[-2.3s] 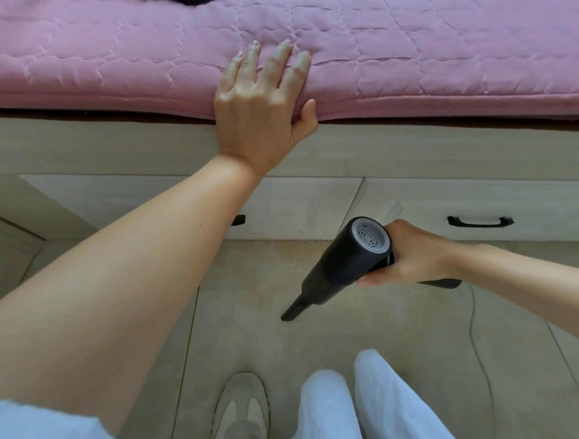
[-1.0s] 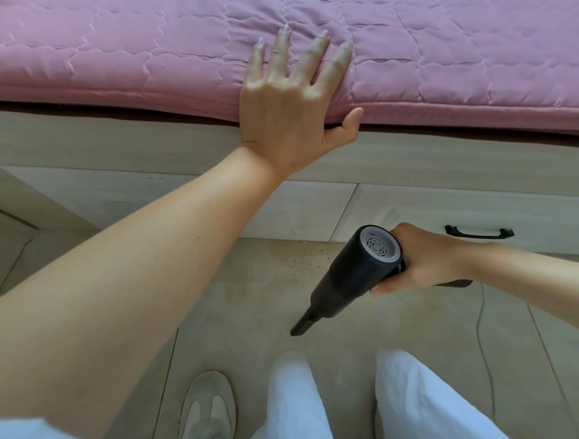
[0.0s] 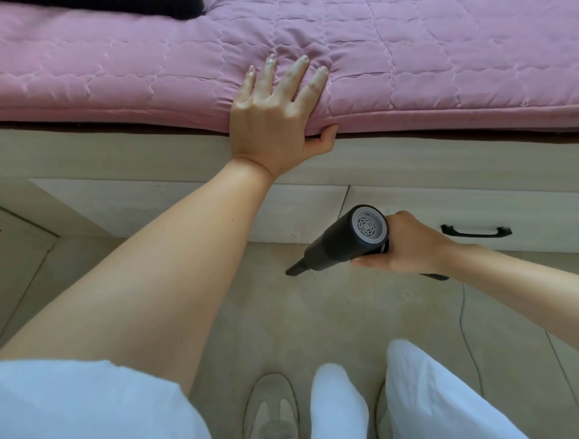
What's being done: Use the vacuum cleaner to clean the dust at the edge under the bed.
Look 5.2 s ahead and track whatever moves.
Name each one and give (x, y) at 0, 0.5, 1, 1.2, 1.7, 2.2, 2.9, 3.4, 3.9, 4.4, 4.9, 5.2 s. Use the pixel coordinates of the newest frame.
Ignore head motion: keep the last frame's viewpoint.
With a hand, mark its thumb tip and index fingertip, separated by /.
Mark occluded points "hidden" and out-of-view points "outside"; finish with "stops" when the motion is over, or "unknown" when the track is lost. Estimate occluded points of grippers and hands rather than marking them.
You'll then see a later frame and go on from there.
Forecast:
black handheld vacuum cleaner: (346, 239) (339, 235) (334, 242) (340, 241) (353, 248) (354, 253) (367, 247) (361, 250) (357, 261) (364, 261) (363, 273) (357, 272)
right hand: (353, 260)/(361, 248) (345, 255)/(349, 237) (338, 261)/(340, 233) (344, 261)/(346, 235) (359, 267)/(361, 241) (363, 272)/(360, 241) (371, 270)/(379, 253) (364, 273)/(373, 258) (362, 284)/(365, 262) (371, 284)/(387, 275) (374, 296)/(387, 287) (364, 294)/(378, 284)

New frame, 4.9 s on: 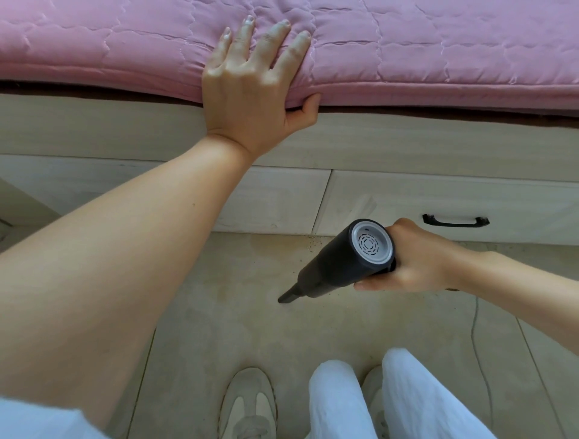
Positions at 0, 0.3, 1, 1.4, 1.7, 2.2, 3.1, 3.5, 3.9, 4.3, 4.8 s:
black handheld vacuum cleaner: (346, 259) (339, 258) (337, 236) (376, 254) (374, 237) (378, 234) (369, 238) (398, 229) (395, 232) (398, 238) (406, 243)
left hand: (307, 83)/(292, 28) (306, 82)/(293, 27) (307, 83)/(292, 29) (314, 81)/(302, 25) (331, 78)/(323, 20) (394, 84)/(386, 38) (392, 90)/(381, 47) stops
right hand: (356, 283)/(370, 273) (346, 282)/(360, 270) (344, 260)/(350, 242) (385, 276)/(402, 268) (377, 262)/(398, 248) (389, 252)/(384, 222) (383, 254)/(377, 225) (409, 252)/(410, 230) (401, 256)/(423, 240) (409, 261)/(406, 240) (416, 268)/(424, 257)

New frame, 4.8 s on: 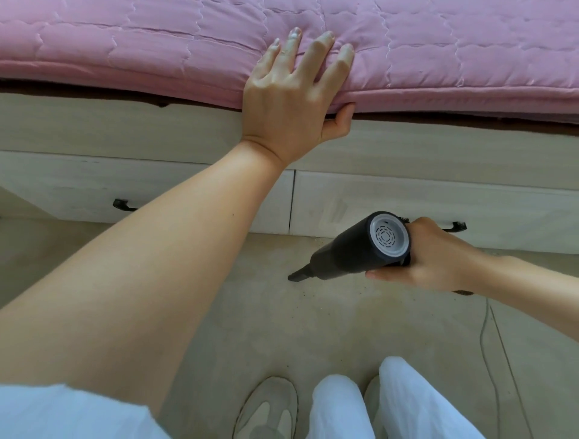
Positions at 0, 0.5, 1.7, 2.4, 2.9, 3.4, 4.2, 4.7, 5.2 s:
black handheld vacuum cleaner: (361, 248) (357, 256) (347, 284) (361, 263) (379, 273) (388, 251) (412, 281) (389, 238) (394, 238)
left hand: (343, 87)/(331, 41) (341, 88)/(332, 41) (343, 92)/(332, 43) (342, 90)/(332, 43) (341, 88)/(331, 39) (341, 88)/(332, 41) (340, 84)/(331, 42) (391, 80)/(388, 29) (422, 91)/(411, 36)
right hand: (369, 274)/(378, 262) (364, 283)/(373, 268) (357, 309)/(355, 290) (369, 288)/(370, 272) (390, 296)/(391, 282) (395, 275)/(409, 263) (425, 303)/(433, 293) (397, 263)/(398, 241) (403, 258)/(403, 235)

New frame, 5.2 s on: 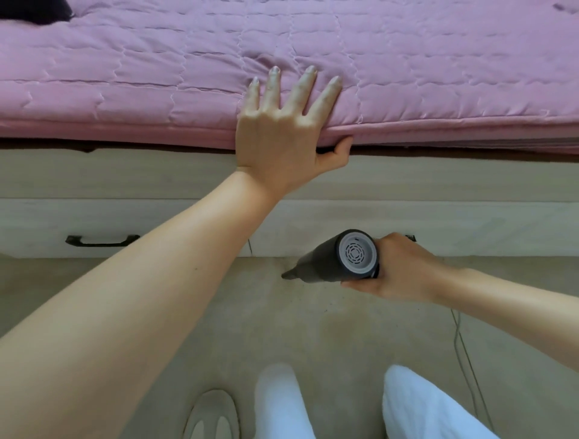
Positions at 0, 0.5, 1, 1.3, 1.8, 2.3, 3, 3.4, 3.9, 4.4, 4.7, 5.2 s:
black handheld vacuum cleaner: (335, 259) (330, 266) (321, 277) (337, 272) (351, 266) (344, 272) (366, 285) (366, 283) (369, 284) (387, 284) (389, 275) (369, 262)
left hand: (338, 125)/(323, 76) (330, 126)/(317, 78) (330, 123)/(318, 77) (335, 122)/(320, 77) (331, 124)/(318, 77) (331, 125)/(318, 77) (331, 125)/(319, 77) (336, 125)/(321, 77) (337, 125)/(319, 76) (369, 127)/(354, 78) (366, 128)/(351, 81) (368, 128)/(350, 83)
right hand: (342, 278)/(344, 255) (338, 285)/(336, 250) (332, 297)/(338, 271) (348, 290)/(347, 262) (357, 288)/(365, 273) (353, 294)/(360, 275) (379, 307)/(380, 294) (381, 305)/(376, 289) (383, 305)/(378, 289) (401, 304)/(402, 292) (402, 295)/(411, 285) (379, 283)/(377, 256)

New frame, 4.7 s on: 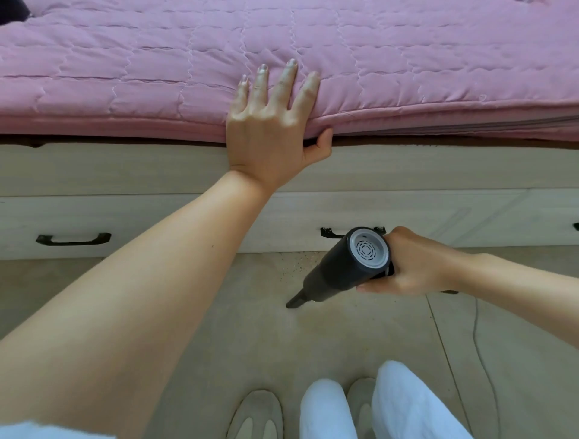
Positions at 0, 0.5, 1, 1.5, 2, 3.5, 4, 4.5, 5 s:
black handheld vacuum cleaner: (346, 263) (329, 252) (352, 270) (342, 254) (320, 256) (362, 251) (351, 251) (354, 255) (361, 265)
right hand: (359, 283)/(366, 272) (337, 272)/(337, 246) (364, 291)/(373, 278) (351, 275)/(357, 260) (334, 275)/(330, 244) (372, 271)/(374, 246) (360, 270)/(360, 242) (363, 275)/(365, 249) (372, 287)/(377, 269)

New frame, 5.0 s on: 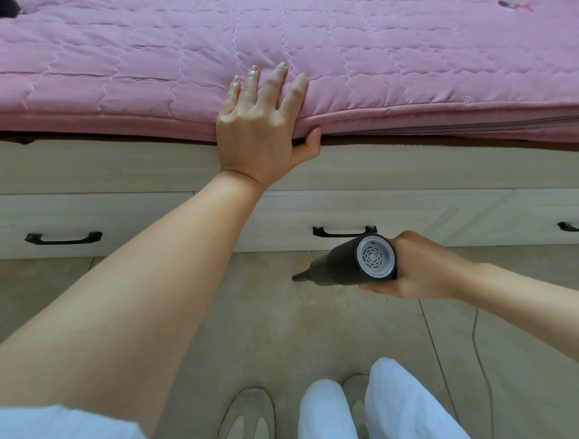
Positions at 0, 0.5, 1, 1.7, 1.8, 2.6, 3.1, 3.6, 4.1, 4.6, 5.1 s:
black handheld vacuum cleaner: (351, 262) (365, 278) (388, 297) (374, 257) (371, 255) (353, 259) (392, 249) (403, 244) (394, 246) (397, 248) (400, 253)
left hand: (305, 116)/(287, 73) (303, 117)/(287, 75) (306, 117)/(293, 69) (352, 117)/(346, 71) (351, 117)/(346, 71) (352, 123)/(342, 73) stops
right hand: (362, 284)/(367, 267) (378, 301)/(384, 279) (406, 320)/(407, 297) (388, 278)/(388, 258) (381, 274)/(382, 251) (365, 274)/(360, 246) (403, 267)/(400, 244) (410, 267)/(424, 251) (403, 267)/(408, 248) (406, 268)/(409, 249) (410, 274)/(409, 254)

